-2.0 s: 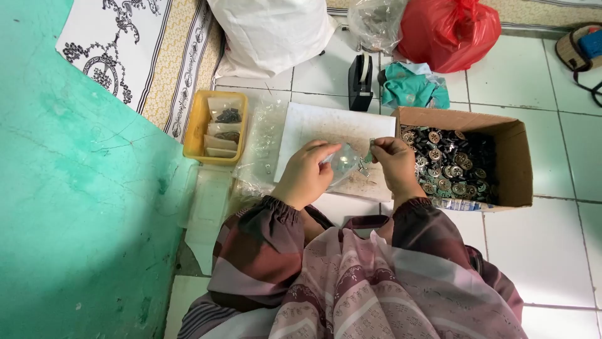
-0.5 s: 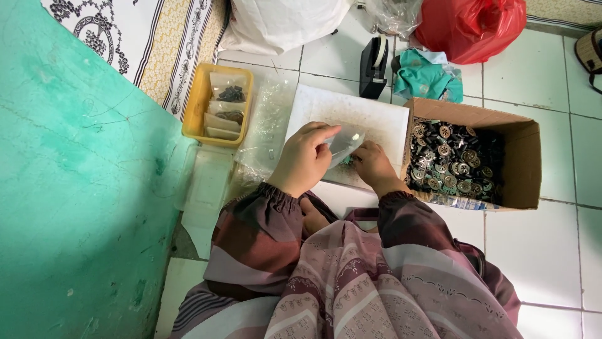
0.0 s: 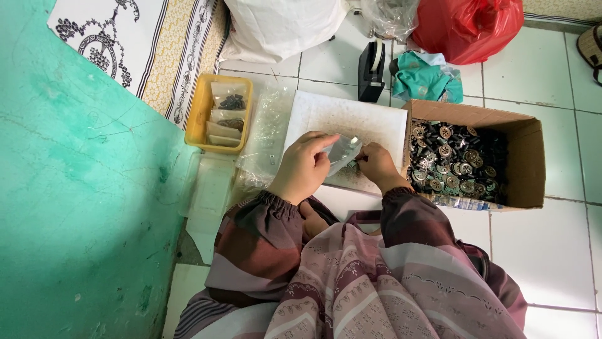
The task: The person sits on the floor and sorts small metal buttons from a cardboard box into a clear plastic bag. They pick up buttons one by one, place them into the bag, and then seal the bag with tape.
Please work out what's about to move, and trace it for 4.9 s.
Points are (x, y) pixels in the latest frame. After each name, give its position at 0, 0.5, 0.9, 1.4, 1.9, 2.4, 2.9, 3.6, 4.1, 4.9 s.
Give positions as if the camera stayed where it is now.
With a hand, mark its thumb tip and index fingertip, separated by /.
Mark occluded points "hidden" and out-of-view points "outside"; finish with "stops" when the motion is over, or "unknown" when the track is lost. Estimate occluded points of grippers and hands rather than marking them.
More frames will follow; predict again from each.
clear plastic bag: (342, 153) (355, 153) (352, 170) (336, 159) (338, 157) (340, 160) (351, 173) (352, 147) (343, 145) (344, 161)
small metal piece: (358, 159) (380, 132) hidden hidden hidden hidden hidden hidden hidden hidden
small metal piece: hidden hidden hidden hidden hidden (352, 153) (377, 150) hidden hidden hidden
left hand: (323, 154)/(338, 135) (333, 153)/(348, 135) (344, 160)/(356, 146) (313, 157)/(330, 138) (316, 155)/(334, 139) (317, 161)/(334, 144) (333, 165)/(348, 150) (327, 142)/(345, 127) (318, 144)/(335, 127) (323, 159)/(341, 143)
right hand: (362, 161)/(360, 158) (391, 139)/(388, 137) (371, 160)/(362, 161) (350, 162)/(352, 152) (347, 160)/(347, 156) (355, 156)/(353, 152) (377, 147)/(386, 141) (365, 166)/(358, 157) (362, 159)/(356, 158) (375, 151)/(380, 152)

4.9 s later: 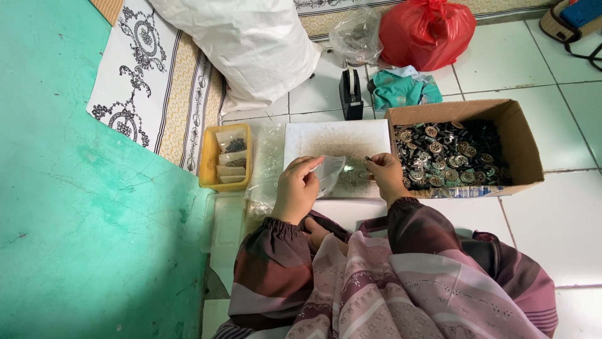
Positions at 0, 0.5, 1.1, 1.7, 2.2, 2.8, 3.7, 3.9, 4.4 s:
clear plastic bag: (329, 173) (331, 176) (328, 179) (310, 177) (315, 177) (328, 177) (310, 171) stops
small metal piece: (368, 159) (372, 149) (336, 162) hidden hidden hidden hidden hidden hidden
left hand: (311, 175)/(323, 158) (312, 177)/(324, 159) (312, 176)/(325, 158) (291, 180)/(301, 161) (295, 182)/(306, 164) (309, 182)/(318, 163) (291, 177)/(299, 158) (290, 178)/(298, 158) (294, 180)/(302, 161)
right hand: (366, 163)/(371, 162) (370, 153)/(375, 152) (335, 164)/(334, 159) (341, 176)/(349, 170) (349, 171)/(347, 173) (353, 143)/(352, 144) (359, 176)/(351, 170) (346, 171)/(346, 163) (343, 176)/(342, 176)

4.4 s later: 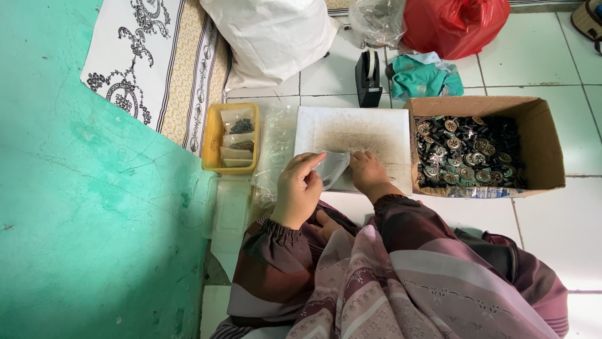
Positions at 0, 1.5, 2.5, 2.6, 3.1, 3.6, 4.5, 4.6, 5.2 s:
clear plastic bag: (334, 168) (356, 188) (422, 217) (404, 198) (384, 141) (368, 158) (363, 158) stops
left hand: (313, 173)/(325, 153) (336, 180)/(356, 168) (395, 197)/(402, 195) (384, 168)/(391, 150) (367, 161)/(368, 161) (362, 182)/(361, 180) (363, 165)/(363, 140) (363, 165)/(363, 140) (356, 188)/(358, 177)
right hand: (354, 167)/(353, 166) (369, 191)/(371, 186) (449, 193)/(458, 193) (430, 162)/(436, 157) (408, 161)/(410, 159) (390, 178)/(387, 169) (366, 164)/(364, 145) (366, 165)/(364, 146) (382, 180)/(374, 169)

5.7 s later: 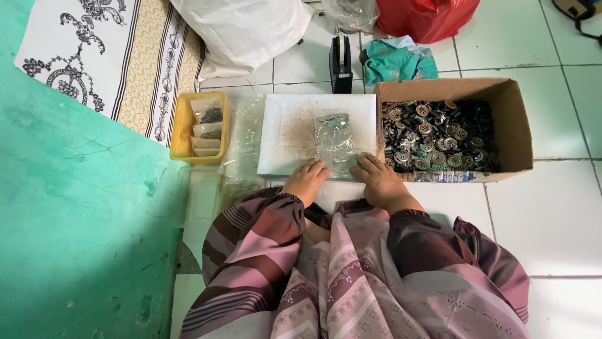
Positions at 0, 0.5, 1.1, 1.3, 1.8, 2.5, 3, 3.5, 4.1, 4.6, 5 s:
left hand: (317, 181)/(325, 171) (324, 181)/(324, 174) (326, 175)/(323, 177) (325, 168)/(313, 184) (330, 167)/(332, 155) (333, 177)/(331, 172) (330, 178)/(324, 181) (329, 179)/(328, 180) (332, 179)/(332, 176) (332, 163)/(333, 163) (327, 152)/(330, 149)
right hand: (370, 185)/(352, 168) (356, 177)/(353, 174) (352, 185)/(354, 180) (352, 178)/(355, 175) (356, 171)/(361, 161) (357, 171)/(356, 167) (352, 180)/(353, 179) (357, 177)/(356, 174) (355, 173)/(357, 169) (355, 168)/(352, 164) (354, 154)/(359, 147)

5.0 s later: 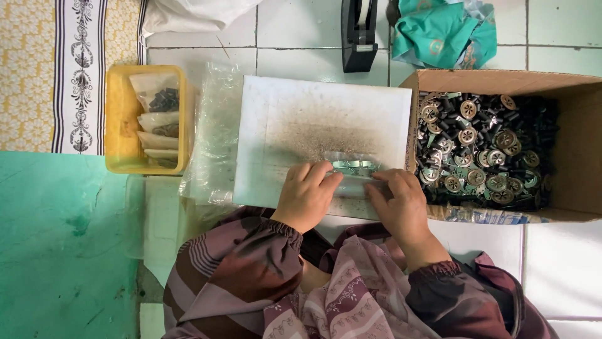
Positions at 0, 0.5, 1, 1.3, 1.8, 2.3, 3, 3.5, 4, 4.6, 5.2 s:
strip of clear tape: hidden hidden hidden hidden hidden hidden (366, 42) (371, 58) (371, 67) (366, 181) (358, 180)
right hand: (369, 184)/(377, 176) (370, 179)/(365, 173) (337, 214)/(347, 178) (336, 224)/(354, 177) (344, 214)/(353, 176) (371, 71)/(369, 65) (375, 38)/(375, 43) (367, 67)/(379, 59) (377, 82)/(379, 74) (375, 184)/(388, 190) (363, 182)/(374, 188)

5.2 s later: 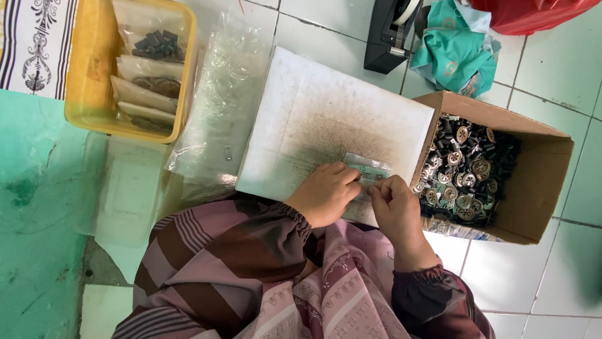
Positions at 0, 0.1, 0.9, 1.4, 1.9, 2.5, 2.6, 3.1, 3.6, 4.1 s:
clear plastic bag: (367, 172) (365, 171) (362, 169) (370, 171) (387, 178) (394, 217) (384, 224) (257, 285) (78, 94) (104, 26)
left hand: (351, 188)/(351, 189) (350, 187)/(356, 186) (360, 186)/(364, 178) (348, 194)/(369, 177) (349, 191)/(365, 184) (359, 192)/(349, 197) (351, 199)/(346, 198) (248, 214)/(249, 209) (88, 74)/(97, 64) (162, 76)/(152, 56)
right hand: (373, 191)/(385, 199) (372, 190)/(385, 199) (370, 198)/(375, 190) (359, 212)/(371, 185) (375, 208)/(379, 198) (369, 202)/(379, 197) (375, 202)/(377, 202) (295, 210)/(291, 210) (178, 83)/(173, 71) (163, 79)/(172, 61)

